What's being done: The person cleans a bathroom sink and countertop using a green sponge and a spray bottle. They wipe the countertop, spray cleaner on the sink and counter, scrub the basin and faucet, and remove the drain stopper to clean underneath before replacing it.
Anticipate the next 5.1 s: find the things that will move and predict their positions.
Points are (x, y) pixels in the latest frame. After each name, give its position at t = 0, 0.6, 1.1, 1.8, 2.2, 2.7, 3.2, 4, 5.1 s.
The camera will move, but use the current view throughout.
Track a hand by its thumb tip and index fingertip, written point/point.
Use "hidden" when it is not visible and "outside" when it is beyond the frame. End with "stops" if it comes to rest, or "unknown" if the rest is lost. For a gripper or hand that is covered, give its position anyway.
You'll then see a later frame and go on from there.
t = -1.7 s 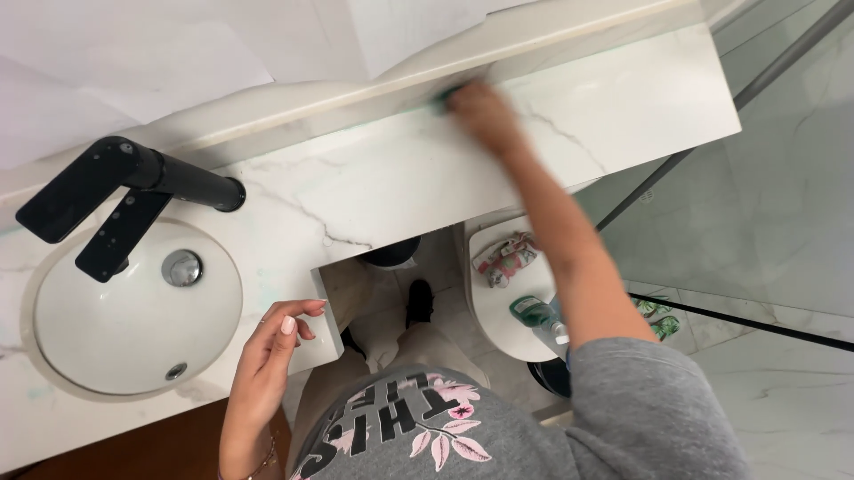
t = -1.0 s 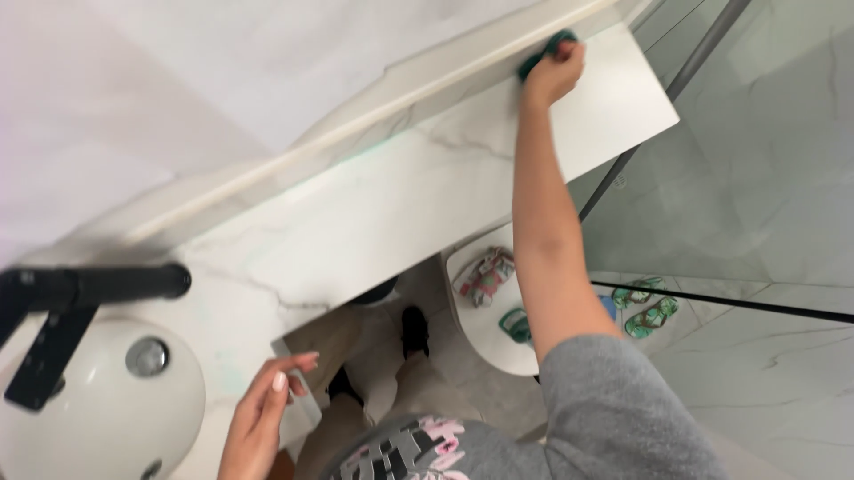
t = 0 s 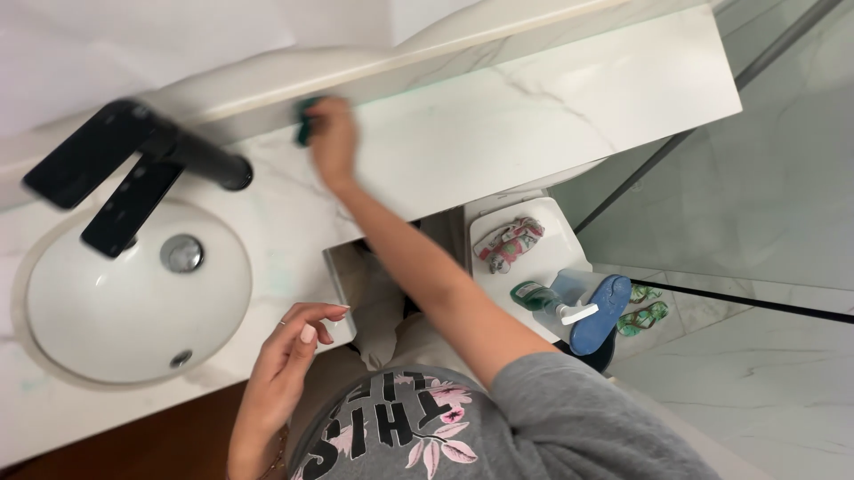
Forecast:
green sponge: (308, 120) (299, 173) (287, 199) (302, 294) (274, 328) (216, 357) (80, 377) (45, 403) outside
left hand: (312, 328)/(344, 317) (183, 397)/(227, 364) (141, 415)/(186, 387) (132, 436)/(170, 405) (124, 459)/(159, 424) outside/(128, 453) outside outside/(77, 472) outside/(61, 474)
right hand: (320, 127)/(314, 111) (320, 181)/(305, 176) (307, 214)/(297, 213) (321, 278)/(312, 285) (291, 311)/(281, 319) (228, 345)/(223, 359) (95, 360)/(95, 372) (56, 387)/(55, 394) (8, 251)/outside

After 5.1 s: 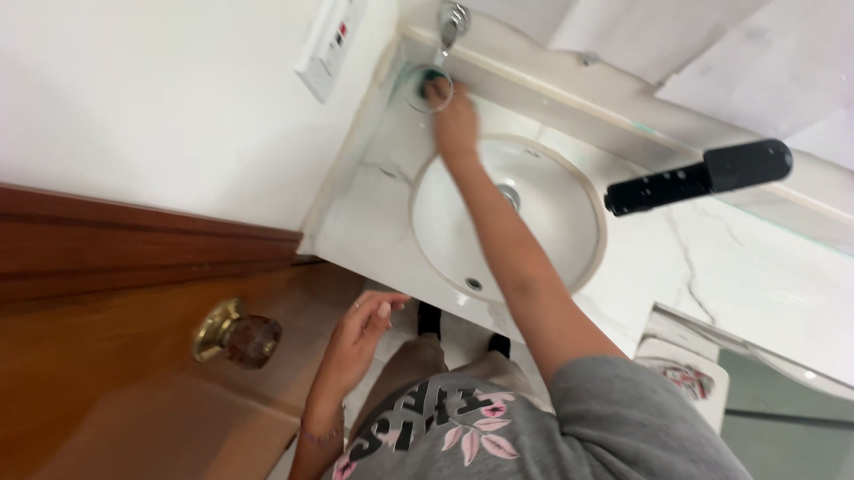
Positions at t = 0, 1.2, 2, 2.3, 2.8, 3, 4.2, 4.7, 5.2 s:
green sponge: (431, 83) (410, 159) (560, 198) (549, 250) (494, 153) (560, 237) (478, 162) (452, 210) (531, 238)
left hand: (387, 306)/(406, 302) (360, 330)/(385, 318) (417, 309)/(435, 304) (388, 305)/(409, 298) (408, 297)/(425, 293) (420, 284)/(436, 284) (399, 291)/(419, 291) (432, 280)/(439, 271) (489, 205)/(509, 189)
right hand: (435, 98)/(433, 85) (423, 173)/(401, 164) (537, 216)/(538, 216) (516, 242)/(517, 248) (496, 174)/(491, 170) (531, 233)/(530, 234) (489, 174)/(486, 171) (455, 213)/(460, 216) (536, 258)/(524, 239)

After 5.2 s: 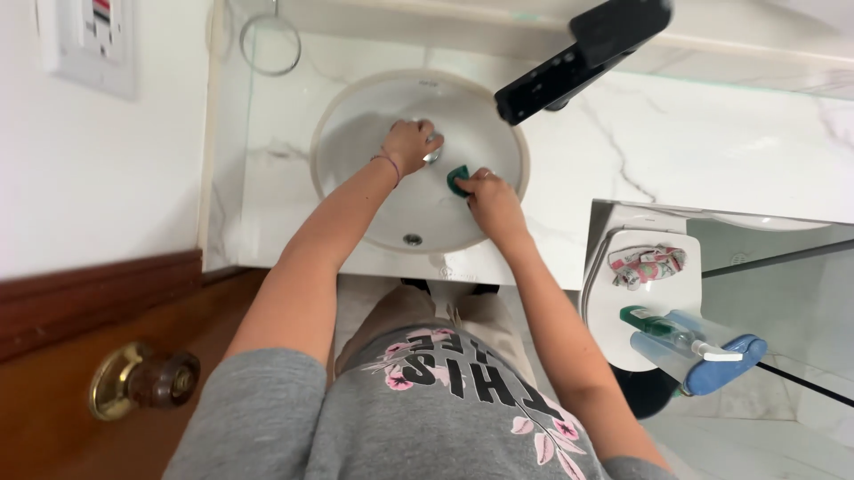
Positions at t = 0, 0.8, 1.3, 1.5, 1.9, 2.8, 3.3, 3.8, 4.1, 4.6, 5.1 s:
green sponge: (459, 180) (469, 170) (475, 165) (473, 164) (440, 131) (432, 180) (444, 176) (445, 149) (435, 138) (412, 170) (412, 157)
chrome drain stopper: (430, 147) (421, 136) (426, 144) (423, 142) (364, 149) (353, 169) (346, 177) (338, 177) (341, 176) (360, 174) (363, 173)
left hand: (424, 159)/(438, 135) (415, 166)/(433, 140) (427, 167)/(426, 130) (432, 160)/(433, 126) (384, 163)/(374, 148) (363, 171)/(365, 165) (357, 177)/(360, 171) (343, 178)/(354, 170) (346, 182)/(358, 172) (366, 172)/(371, 164) (370, 168)/(373, 165)
right hand: (471, 198)/(453, 183) (479, 189)/(466, 171) (483, 185)/(473, 166) (483, 183)/(472, 162) (446, 143)/(439, 139) (436, 185)/(435, 185) (445, 180)/(446, 182) (448, 151)/(451, 146) (441, 148)/(442, 145) (421, 168)/(423, 170) (418, 159)/(414, 155)

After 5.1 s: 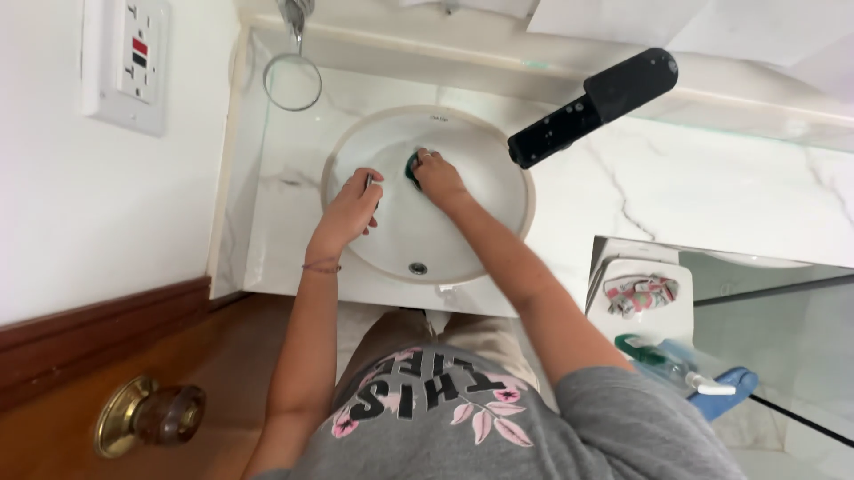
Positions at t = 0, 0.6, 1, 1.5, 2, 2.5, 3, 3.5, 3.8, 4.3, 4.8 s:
green sponge: (414, 168) (437, 130) (459, 111) (425, 97) (468, 149) (469, 165) (421, 166) (449, 161) (429, 198) (425, 185) (433, 185)
chrome drain stopper: (370, 188) (370, 182) (372, 190) (356, 203) (355, 186) (416, 163) (418, 172) (426, 170) (426, 168) (417, 167) (412, 168)
left hand: (377, 183)/(379, 179) (377, 182)/(379, 180) (377, 191)/(382, 184) (356, 205)/(368, 193) (364, 195)/(359, 171) (395, 133)/(433, 136) (402, 138)/(432, 136) (411, 139)/(443, 136) (413, 142)/(442, 129) (411, 155)/(432, 127) (395, 142)/(407, 144)
right hand: (420, 170)/(416, 166) (430, 154)/(434, 142) (460, 125)/(458, 117) (446, 108)/(415, 93) (479, 166)/(478, 158) (474, 171)/(466, 155) (425, 188)/(418, 184) (455, 181)/(440, 169) (428, 202)/(411, 191) (431, 179)/(415, 163) (437, 199)/(424, 189)

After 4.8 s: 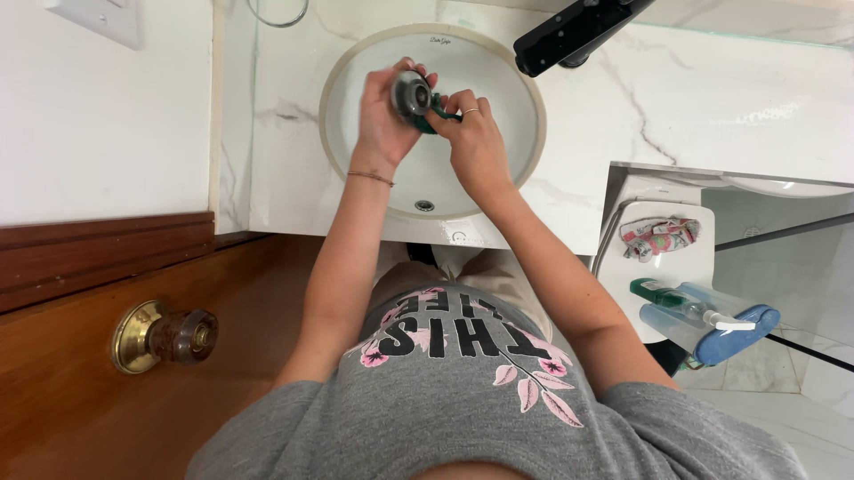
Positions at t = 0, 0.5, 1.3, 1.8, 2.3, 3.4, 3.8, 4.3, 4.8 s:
green sponge: (435, 115) (434, 105) (428, 131) (429, 121) (418, 94) (454, 81) (454, 78) (452, 125) (469, 127)
chrome drain stopper: (412, 95) (421, 94) (417, 91) (421, 96) (415, 112) (412, 101) (417, 105) (418, 107) (399, 114)
small gasket ring: hidden hidden hidden hidden hidden hidden hidden (428, 102) (444, 96)
left hand: (394, 65)/(406, 68) (410, 62)/(442, 68) (393, 63)/(414, 63) (404, 67)/(434, 52) (399, 71)/(429, 53) (412, 70)/(418, 58) (417, 72)/(423, 56) (417, 78)/(432, 64) (402, 83)/(434, 86)
right hand: (439, 130)/(426, 120) (441, 127)/(426, 117) (445, 136)/(423, 115) (438, 140)/(420, 124) (433, 117)/(410, 91) (422, 106)/(419, 97) (424, 107)/(424, 102) (440, 103)/(439, 104) (460, 98)/(456, 106)

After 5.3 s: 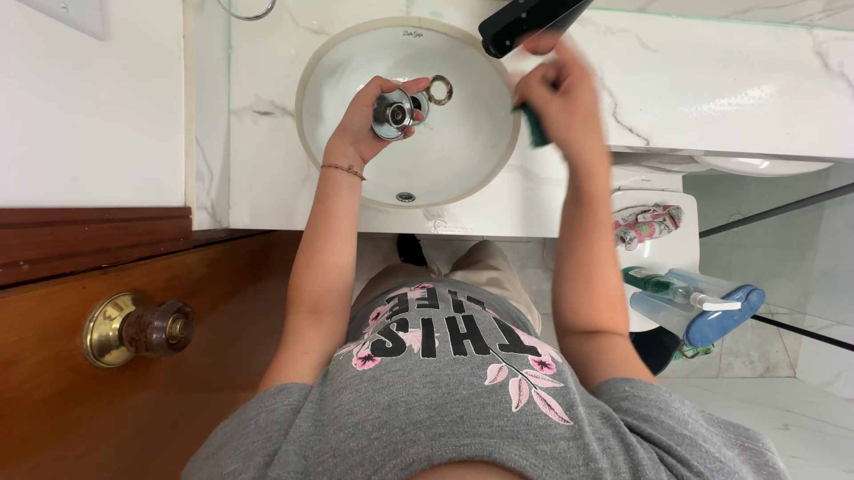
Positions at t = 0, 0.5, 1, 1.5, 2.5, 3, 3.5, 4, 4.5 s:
green sponge: (535, 124) (576, 82) (518, 144) (486, 119) (484, 118) (479, 127) stops
chrome drain stopper: (392, 115) (417, 112) (418, 117) (406, 114) hidden hidden hidden hidden (424, 127)
small gasket ring: (439, 89) (465, 89) (467, 98) (452, 98) (458, 93) (458, 99) stops
left hand: (393, 85)/(427, 81) (417, 85)/(451, 83) (424, 88)/(454, 87) (412, 86)/(447, 87) (454, 72)/(451, 97) (459, 72)/(458, 88) (457, 78)/(452, 98) (451, 85)/(451, 98) (446, 82)/(451, 101)
right hand: (517, 80)/(519, 47) (562, 32)/outside (498, 116)/(494, 100) (455, 92)/(455, 98) (463, 83)/(460, 85) (458, 89)/(457, 88) (459, 78)/(458, 90) (458, 89)/(456, 92) (458, 87)/(455, 94)

